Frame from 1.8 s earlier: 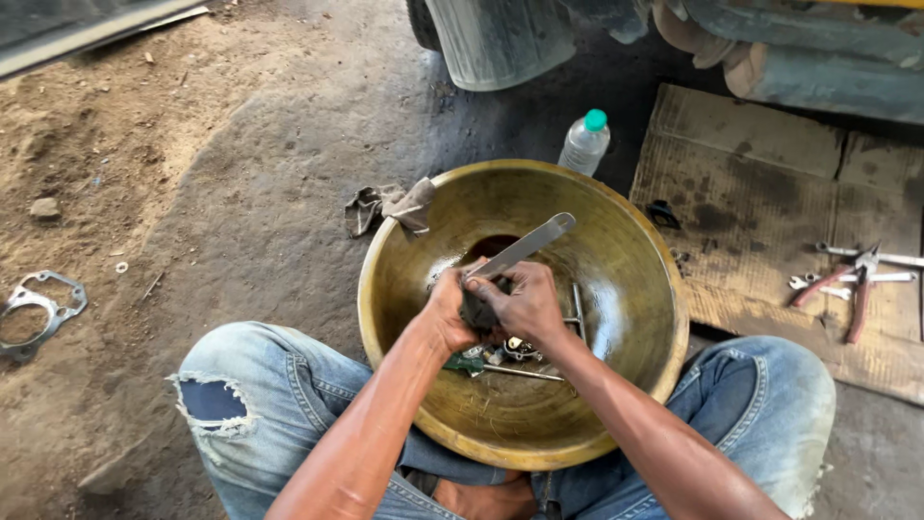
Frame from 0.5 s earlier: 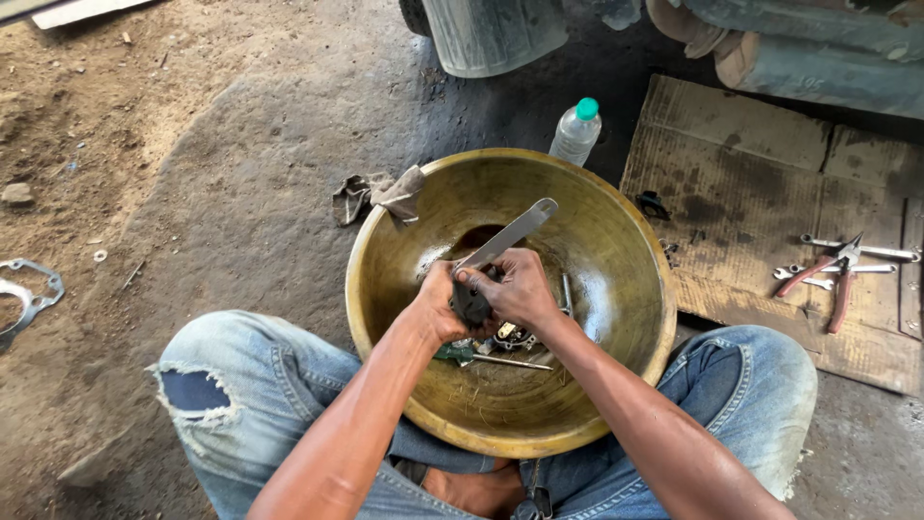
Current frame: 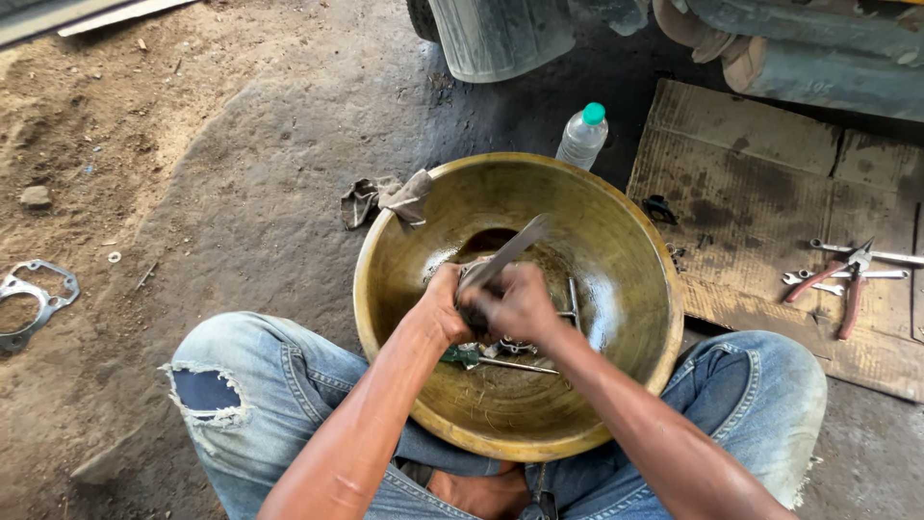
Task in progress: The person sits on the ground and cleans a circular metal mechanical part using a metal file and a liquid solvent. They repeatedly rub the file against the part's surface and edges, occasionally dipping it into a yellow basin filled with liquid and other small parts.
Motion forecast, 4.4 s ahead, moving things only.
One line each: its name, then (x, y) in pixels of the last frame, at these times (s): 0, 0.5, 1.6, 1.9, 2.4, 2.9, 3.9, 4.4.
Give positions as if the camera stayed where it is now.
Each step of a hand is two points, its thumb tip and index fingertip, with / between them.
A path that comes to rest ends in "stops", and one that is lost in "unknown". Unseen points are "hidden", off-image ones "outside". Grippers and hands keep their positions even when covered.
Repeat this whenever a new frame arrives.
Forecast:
round metal cover plate: (475, 299) (477, 288) (481, 281) (480, 281) (477, 278) (484, 276) (481, 283) (478, 286)
flat metal file blade: (504, 256) (538, 233) (541, 221) (542, 221) (527, 223) (553, 219) (539, 221) (522, 221)
left hand: (479, 264)/(490, 271) (470, 242)/(501, 268) (471, 243)/(498, 251) (471, 244)/(499, 252) (467, 238)/(493, 250) (470, 238)/(500, 249) (467, 248)/(497, 250) (472, 245)/(500, 266)
right hand: (467, 292)/(463, 288) (488, 259)/(487, 251) (496, 239)/(495, 239) (497, 238)/(496, 238) (487, 248)/(487, 253) (508, 232)/(504, 239) (488, 239)/(481, 241) (479, 256)/(478, 254)

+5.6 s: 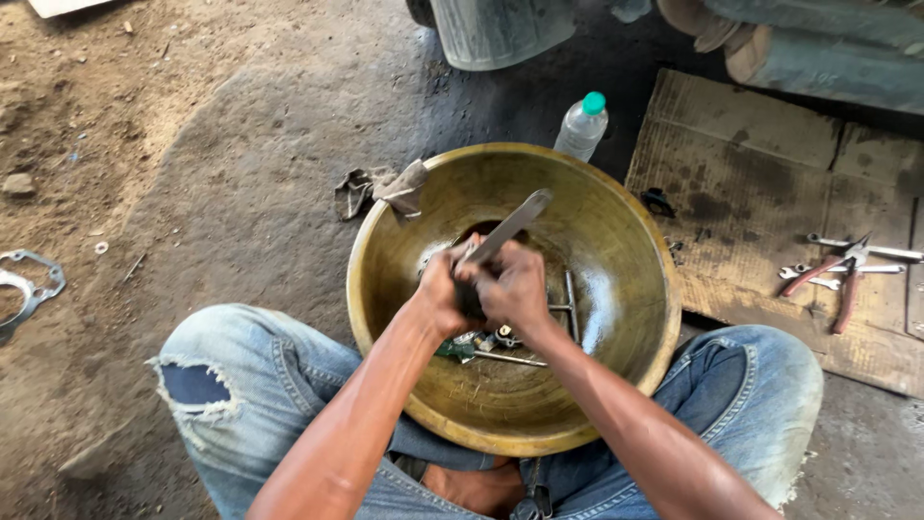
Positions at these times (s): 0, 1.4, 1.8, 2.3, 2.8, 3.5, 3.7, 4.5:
round metal cover plate: (469, 293) (468, 296) (481, 281) (480, 270) (481, 279) (477, 288) stops
flat metal file blade: (502, 233) (499, 236) (555, 206) (543, 212) (538, 212) (516, 226) (520, 224) (529, 223)
left hand: (474, 234)/(475, 258) (472, 240)/(478, 258) (470, 237)/(515, 253) (453, 225)/(507, 253) (471, 238)/(505, 264) (475, 246)/(504, 262) (474, 248)/(502, 265) (472, 254)/(503, 274)
right hand: (471, 266)/(467, 261) (462, 272)/(462, 266) (512, 222)/(506, 232) (503, 238)/(500, 243) (497, 237)/(494, 241) (476, 256)/(476, 249) (478, 250)/(477, 246) (486, 251)/(482, 252)

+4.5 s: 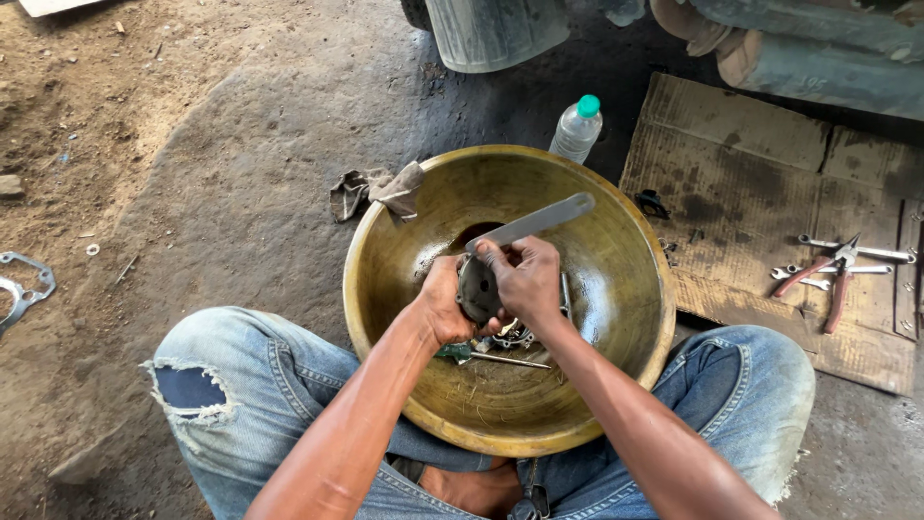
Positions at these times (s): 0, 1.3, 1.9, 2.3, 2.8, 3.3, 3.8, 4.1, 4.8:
flat metal file blade: (530, 224) (533, 227) (538, 218) (524, 225) (532, 227) (554, 230) (536, 220) (523, 207) (542, 201)
left hand: (472, 255)/(503, 274) (475, 239)/(515, 261) (467, 234)/(503, 272) (476, 239)/(492, 269) (477, 238)/(486, 271) (456, 231)/(510, 254) (466, 240)/(515, 261) (462, 243)/(508, 261) (464, 254)/(496, 255)
right hand: (486, 251)/(482, 252) (488, 258)/(486, 251) (496, 229)/(492, 225) (481, 242)/(480, 248) (476, 254)/(477, 251) (497, 247)/(498, 243) (527, 197)/(511, 196) (586, 157)/(537, 202) (610, 151)/(558, 189)

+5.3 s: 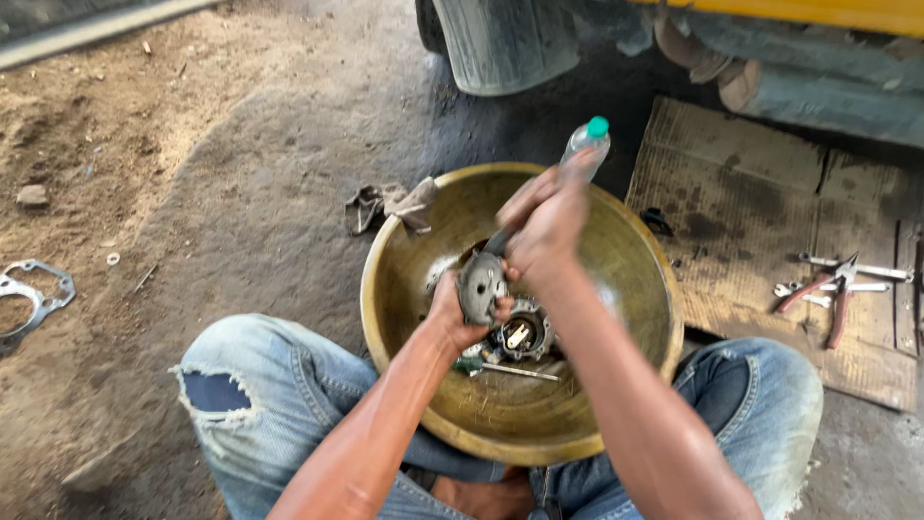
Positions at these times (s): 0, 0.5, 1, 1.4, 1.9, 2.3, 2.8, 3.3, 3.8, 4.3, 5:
flat metal file blade: (537, 209) (531, 208) (507, 225) (561, 195) (507, 222) (519, 213) (493, 248) (558, 225) (573, 243) (554, 226) (541, 221)
left hand: (475, 269)/(499, 269) (470, 260)/(496, 258) (464, 256)/(491, 263) (463, 263)/(493, 265) (468, 258)/(488, 261) (471, 265)/(498, 274) (474, 260)/(499, 279) (463, 250)/(507, 268) (476, 242)/(522, 267) (482, 247)/(518, 266) (475, 237)/(510, 257)
right hand: (593, 151)/(557, 197) (588, 152)/(544, 197) (550, 180)/(517, 229) (638, 148)/(583, 184) (557, 173)/(522, 225) (568, 155)/(529, 209) (529, 206)/(494, 253) (609, 173)/(564, 221) (610, 200)/(576, 214) (611, 185)/(568, 221) (596, 177)/(552, 218)

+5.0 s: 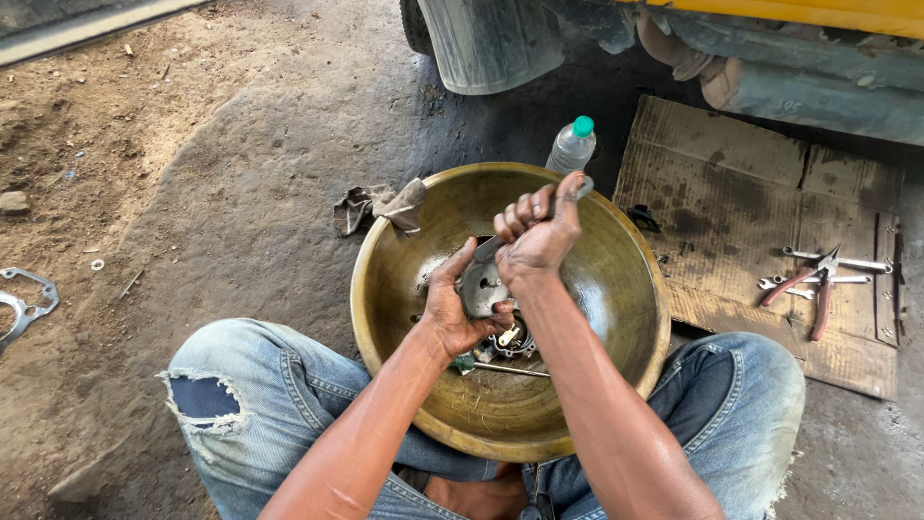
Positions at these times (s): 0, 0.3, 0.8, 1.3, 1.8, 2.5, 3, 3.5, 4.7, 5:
round metal cover plate: (482, 286) (464, 290) (472, 304) (477, 322) (463, 272) (422, 249) (441, 263) stops
flat metal file blade: (533, 221) (493, 246) (484, 258) (488, 279) (557, 238) (547, 245) (520, 250) (518, 248) (543, 236) (555, 231)
left hand: (467, 237)/(502, 257) (470, 251)/(501, 256) (471, 257)/(482, 274) (464, 260)/(478, 273) (438, 248)/(482, 239) (389, 232)/(423, 212) (426, 261)/(440, 227) (425, 262)/(433, 223) stops
right hand: (587, 176)/(544, 217) (520, 204)/(500, 253) (489, 227)/(484, 269) (491, 248)/(486, 292) (606, 209)/(558, 207) (574, 226)/(547, 230) (493, 262)/(493, 253) (487, 260)/(482, 265) (508, 248)/(501, 253) (522, 240)/(516, 244)

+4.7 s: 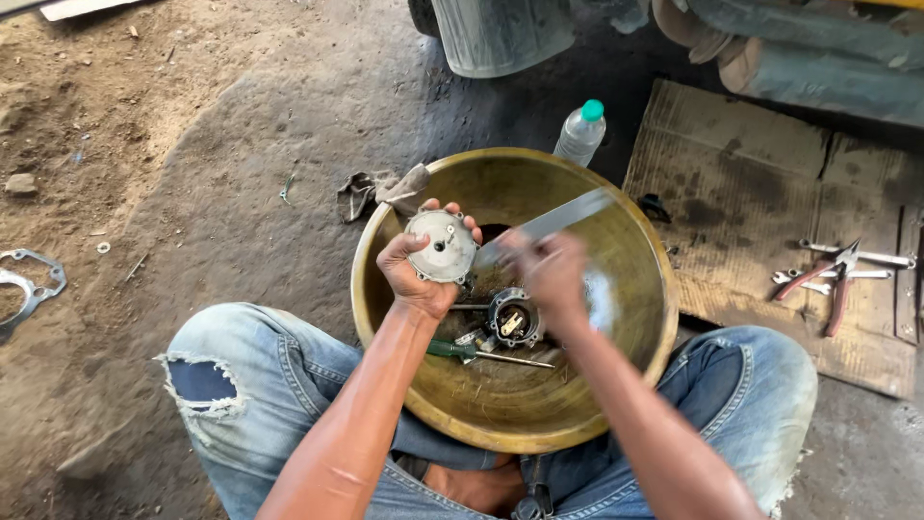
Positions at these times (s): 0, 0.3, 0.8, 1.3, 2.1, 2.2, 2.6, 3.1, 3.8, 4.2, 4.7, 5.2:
flat metal file blade: (543, 227) (556, 222) (553, 223) (551, 233) (526, 239) (523, 237) (526, 240) (526, 241) (538, 234) (526, 238) stops
left hand: (421, 245)/(433, 208) (419, 246)/(430, 208) (424, 246)/(434, 208) (426, 242)/(436, 201) (435, 256)/(438, 219) (436, 255)/(440, 219) (439, 254)/(443, 220) (440, 256)/(445, 221) (408, 231)/(436, 214) (424, 244)/(451, 227) (420, 245)/(444, 220) (422, 254)/(431, 218)
right hand: (507, 238)/(500, 244) (521, 230)/(515, 235) (517, 235)/(511, 245) (523, 240)/(514, 244) (485, 265)/(482, 266) (484, 265)/(481, 267) (481, 275)/(480, 274) (483, 274)/(481, 276) (494, 263)/(494, 253) (483, 255)/(478, 253) (484, 254)/(480, 252) (483, 256)/(476, 261)

